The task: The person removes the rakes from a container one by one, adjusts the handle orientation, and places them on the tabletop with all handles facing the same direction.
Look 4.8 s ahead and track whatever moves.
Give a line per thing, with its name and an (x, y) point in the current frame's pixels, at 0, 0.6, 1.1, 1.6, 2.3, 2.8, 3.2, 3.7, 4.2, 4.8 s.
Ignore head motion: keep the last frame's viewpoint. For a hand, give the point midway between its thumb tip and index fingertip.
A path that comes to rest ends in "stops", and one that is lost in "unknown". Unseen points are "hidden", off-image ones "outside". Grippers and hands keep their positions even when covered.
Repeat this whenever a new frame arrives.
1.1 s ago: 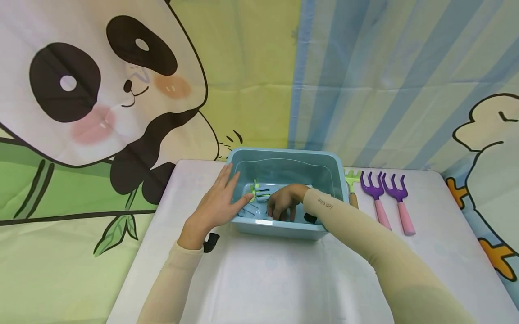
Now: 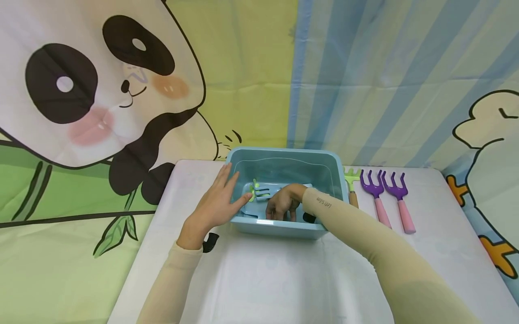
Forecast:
light blue toy rake: (267, 216) (271, 210) (284, 195) (300, 185) (343, 192) (374, 216) (367, 246) (364, 255) stops
right hand: (272, 226) (271, 213) (286, 200) (303, 192) (342, 197) (373, 223) (367, 249) (363, 258) stops

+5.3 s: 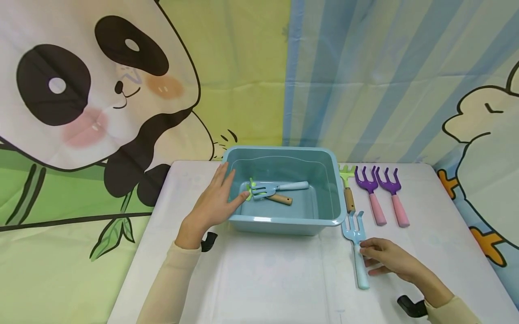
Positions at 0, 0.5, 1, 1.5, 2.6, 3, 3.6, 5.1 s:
light blue toy rake: (278, 187) (278, 187) (278, 187) (278, 187) (279, 190) (279, 195) (280, 195) (279, 172)
right hand: (360, 250) (366, 226) (347, 179) (287, 165) (280, 189) (280, 196) (283, 199) (279, 178)

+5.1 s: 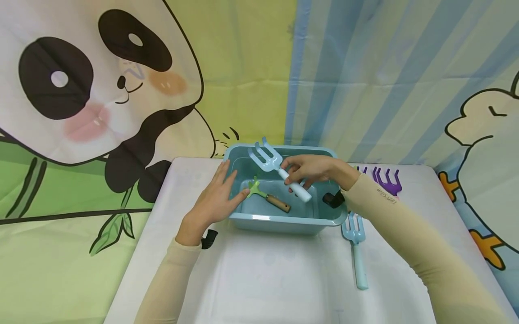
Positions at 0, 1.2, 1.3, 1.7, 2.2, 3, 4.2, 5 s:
light blue toy rake: (281, 171) (349, 189) (358, 196) (385, 225) (396, 258) (392, 264) stops
right hand: (281, 178) (349, 199) (358, 204) (384, 232) (396, 265) (392, 270) (398, 241) (350, 173)

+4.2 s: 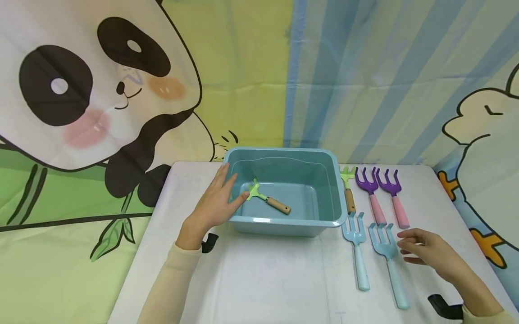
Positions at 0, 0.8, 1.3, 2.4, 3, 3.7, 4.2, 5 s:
green rake with wooden handle: (268, 200) (268, 200) (268, 200) (268, 200) (267, 199) (268, 201) (271, 201) (270, 186)
right hand: (398, 241) (349, 174) (301, 163) (266, 194) (269, 203) (269, 205) (270, 204) (270, 189)

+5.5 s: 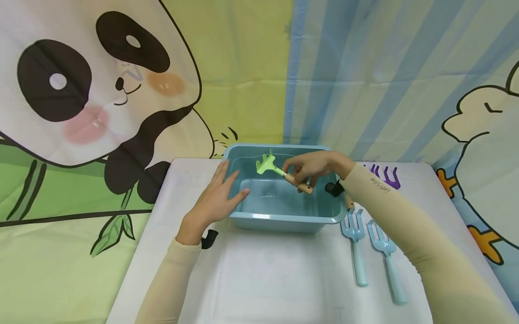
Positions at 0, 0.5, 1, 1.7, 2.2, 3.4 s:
green rake with wooden handle: (285, 176) (306, 174) (345, 181) (389, 223) (416, 248) (416, 253)
right hand: (285, 178) (307, 178) (347, 186) unknown

